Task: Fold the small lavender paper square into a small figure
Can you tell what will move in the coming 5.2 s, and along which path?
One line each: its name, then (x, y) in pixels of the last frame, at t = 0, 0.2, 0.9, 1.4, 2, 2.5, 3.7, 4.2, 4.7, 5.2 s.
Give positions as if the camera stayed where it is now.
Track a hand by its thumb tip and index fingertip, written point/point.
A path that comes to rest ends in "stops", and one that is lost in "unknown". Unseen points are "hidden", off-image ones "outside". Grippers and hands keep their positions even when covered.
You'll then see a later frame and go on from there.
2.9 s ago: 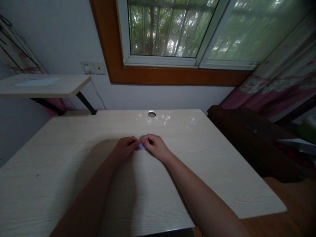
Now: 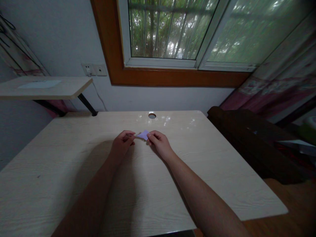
small lavender folded paper: (143, 136) (143, 135) (142, 136) (139, 139) (140, 137) (141, 136) (137, 140) (140, 142) stops
left hand: (135, 136)/(135, 135) (138, 138)/(137, 135) (137, 137)/(137, 137) (134, 136)/(134, 138) (134, 134)/(132, 130) (136, 135)/(135, 131) (134, 137)/(135, 132) (138, 139)/(138, 135) (143, 145)/(141, 134) (140, 144)/(141, 137)
right hand: (149, 135)/(147, 139) (148, 135)/(147, 139) (148, 136)/(146, 140) (144, 142)/(142, 144) (146, 139)/(144, 138) (147, 138)/(144, 136) (140, 146)/(139, 140) (144, 143)/(140, 139) stops

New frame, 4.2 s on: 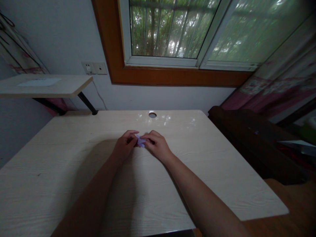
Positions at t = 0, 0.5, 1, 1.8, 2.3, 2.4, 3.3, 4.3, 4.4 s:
left hand: (138, 139)/(139, 134) (143, 144)/(141, 133) (140, 144)/(141, 136) (139, 143)/(142, 136) (140, 143)/(142, 135) (140, 143)/(142, 135) (142, 141)/(140, 138) (145, 147)/(143, 139) (144, 146)/(144, 139)

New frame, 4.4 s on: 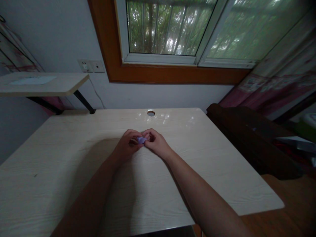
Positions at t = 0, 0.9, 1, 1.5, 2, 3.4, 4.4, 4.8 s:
small lavender folded paper: (141, 140) (138, 139) (138, 139) (138, 138) (135, 138) (140, 135) (141, 138) (140, 138)
left hand: (143, 145)/(143, 138) (136, 141)/(139, 138) (136, 141)/(138, 138) (137, 139)/(135, 140) (136, 136)/(134, 138) (139, 139)/(139, 138) (140, 141)/(138, 131) (140, 140)/(138, 133)
right hand: (144, 142)/(142, 137) (140, 142)/(142, 134) (140, 141)/(142, 135) (141, 141)/(141, 135) (140, 143)/(137, 142) (143, 139)/(143, 136) stops

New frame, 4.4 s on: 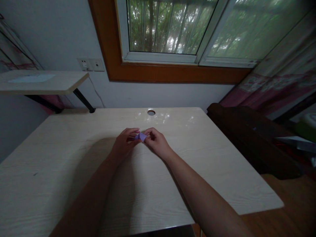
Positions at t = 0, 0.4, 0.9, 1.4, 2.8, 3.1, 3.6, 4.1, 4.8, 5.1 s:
left hand: (140, 140)/(138, 130) (140, 139)/(139, 132) (139, 136)/(135, 128) (132, 131)/(127, 126) (135, 134)/(135, 138) (138, 138)/(138, 142) (139, 139)/(139, 145) (140, 140)/(139, 145) (141, 140)/(141, 142) (138, 136)/(140, 138)

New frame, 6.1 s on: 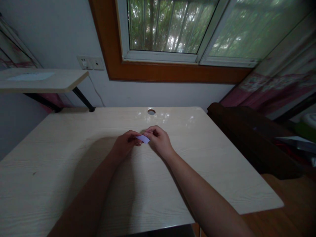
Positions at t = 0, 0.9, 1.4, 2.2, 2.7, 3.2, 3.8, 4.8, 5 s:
right hand: (145, 134)/(146, 132) (142, 138)/(141, 136) (143, 137)/(143, 138) (144, 137)/(143, 138) (143, 141)/(142, 142) (144, 141)/(142, 142) (144, 138)/(143, 139) stops

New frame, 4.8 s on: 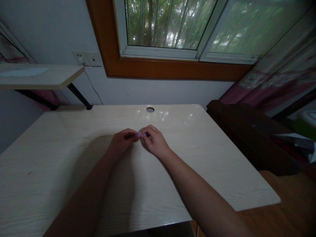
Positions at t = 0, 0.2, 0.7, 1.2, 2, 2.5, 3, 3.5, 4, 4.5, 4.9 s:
right hand: (143, 136)/(141, 137) (143, 136)/(141, 137) (143, 135)/(142, 136) (142, 135)/(142, 136) (141, 136)/(141, 136) (141, 135)/(142, 135) (139, 138)/(142, 129) (140, 138)/(143, 129) (142, 134)/(147, 127) (142, 136)/(145, 128) (141, 136)/(144, 128)

